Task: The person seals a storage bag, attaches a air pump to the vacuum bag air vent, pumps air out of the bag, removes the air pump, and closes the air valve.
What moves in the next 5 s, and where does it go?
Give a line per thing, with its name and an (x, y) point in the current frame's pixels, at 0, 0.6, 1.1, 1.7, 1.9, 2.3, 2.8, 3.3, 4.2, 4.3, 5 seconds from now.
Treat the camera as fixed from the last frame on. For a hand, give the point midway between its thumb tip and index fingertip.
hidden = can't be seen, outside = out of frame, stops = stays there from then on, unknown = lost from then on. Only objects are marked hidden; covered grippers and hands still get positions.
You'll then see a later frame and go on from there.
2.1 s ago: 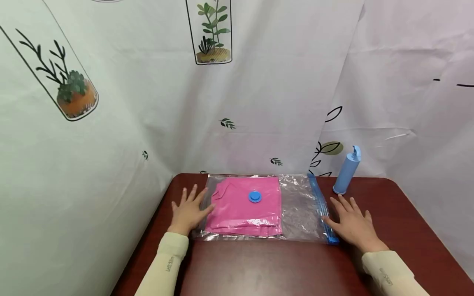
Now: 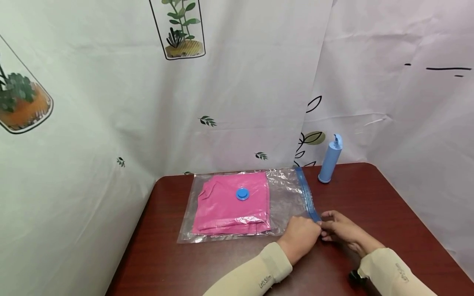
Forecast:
clear vacuum bag with pink garment: (251, 204) (251, 204) (251, 205) (251, 205) (251, 205) (252, 206) (252, 208) (253, 210) (253, 214) (254, 214) (255, 208)
small blue slider clip: (321, 229) (320, 224) (318, 220) (315, 216) (315, 214) (314, 208) (313, 204) (314, 198) (311, 184) (312, 181) (306, 174)
left hand: (314, 236) (313, 234) (313, 238) (312, 245) (312, 245) (313, 247) (312, 255) (311, 261) (312, 267) (312, 267) (320, 248)
right hand: (320, 221) (318, 218) (317, 217) (316, 215) (315, 212) (314, 206) (313, 203) (314, 198) (313, 185) (314, 181) (327, 179)

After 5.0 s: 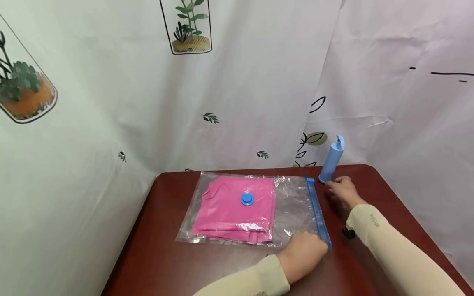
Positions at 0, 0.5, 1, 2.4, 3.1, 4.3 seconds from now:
left hand: (318, 255) (275, 228) (212, 204) (217, 207) stops
right hand: (332, 184) (341, 173) (339, 162) (244, 200) stops

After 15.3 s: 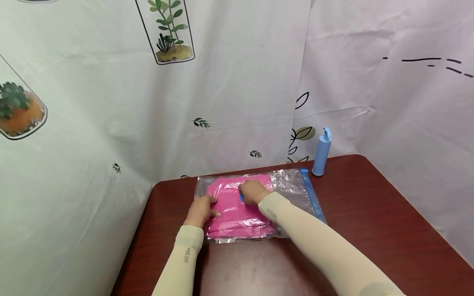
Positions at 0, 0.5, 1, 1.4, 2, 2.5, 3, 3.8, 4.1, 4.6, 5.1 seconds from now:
round blue valve cap: (244, 196) (245, 196) (246, 194) (265, 183) (327, 194) stops
light blue hand air pump: (322, 154) (322, 154) (322, 154) (322, 154) (322, 154) (322, 154) (316, 150) (248, 172) (245, 176) stops
right hand: (241, 198) (240, 199) (241, 199) (258, 188) (328, 202) (331, 147) (313, 145) (241, 170) (237, 175) stops

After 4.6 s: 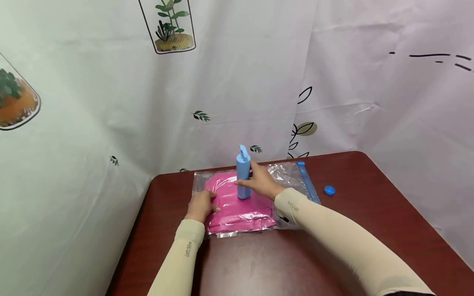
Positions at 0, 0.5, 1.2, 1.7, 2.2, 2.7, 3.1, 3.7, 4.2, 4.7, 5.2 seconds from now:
left hand: (212, 203) (213, 203) (213, 202) (213, 202) (217, 203) (246, 180) (244, 184) (243, 180) (244, 180) (243, 177) (244, 182)
right hand: (235, 172) (237, 172) (237, 170) (237, 173) (235, 172) (242, 162) (239, 162) (234, 157) (235, 162) stops

